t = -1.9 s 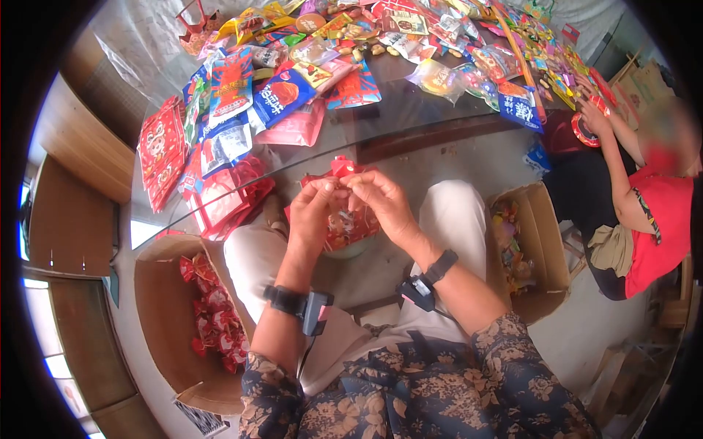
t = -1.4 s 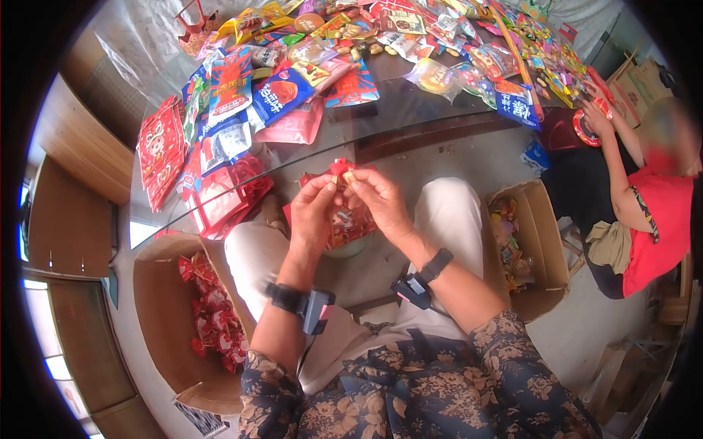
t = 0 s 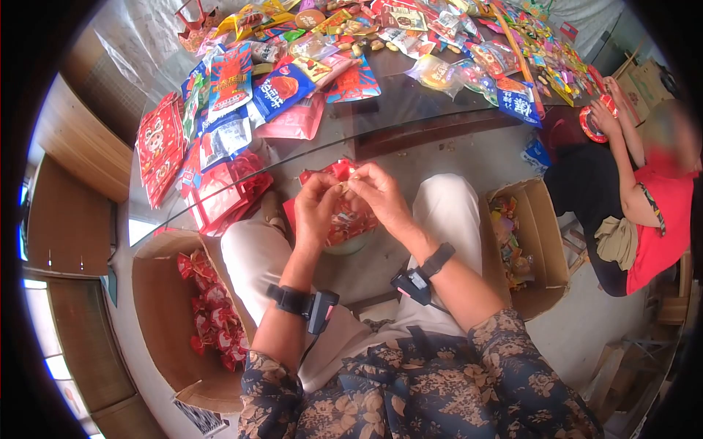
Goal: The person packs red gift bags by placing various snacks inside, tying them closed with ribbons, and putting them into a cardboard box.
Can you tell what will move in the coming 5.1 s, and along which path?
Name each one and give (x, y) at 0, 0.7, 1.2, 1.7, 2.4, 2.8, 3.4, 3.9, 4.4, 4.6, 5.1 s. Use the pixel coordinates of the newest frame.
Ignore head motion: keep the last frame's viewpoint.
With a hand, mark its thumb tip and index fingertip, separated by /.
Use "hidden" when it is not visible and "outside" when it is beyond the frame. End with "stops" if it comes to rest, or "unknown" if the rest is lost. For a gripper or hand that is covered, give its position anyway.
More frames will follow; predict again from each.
left hand: (338, 189)/(339, 186) (345, 201)/(348, 193) (339, 195)/(342, 185) (345, 193)/(342, 187) (332, 182)/(337, 183) (320, 181)/(325, 185) (329, 192)/(330, 193) (338, 207)/(335, 201) (339, 205)/(337, 201) (337, 201)/(338, 203) (335, 191)/(339, 196)
right hand: (352, 181)/(352, 183) (356, 187)/(357, 186) (349, 197)/(353, 193) (354, 186)/(357, 185) (351, 195)/(354, 194) (353, 205)/(356, 202) (360, 201)/(360, 204) (354, 200)/(355, 202) (359, 197)/(359, 199) (357, 202)/(357, 203) (356, 202)/(359, 198)

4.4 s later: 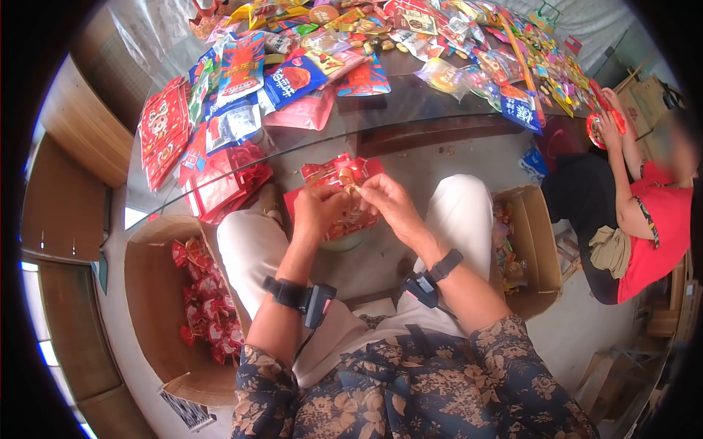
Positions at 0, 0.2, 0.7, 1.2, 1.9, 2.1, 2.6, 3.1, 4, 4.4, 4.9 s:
left hand: (344, 197)/(341, 193) (342, 193)/(342, 195) (340, 182)/(344, 188) (345, 180)/(338, 180) (345, 171)/(339, 177) (343, 170)/(339, 177) (344, 171)/(341, 179) (341, 173)/(341, 180) (344, 182)/(345, 186) stops

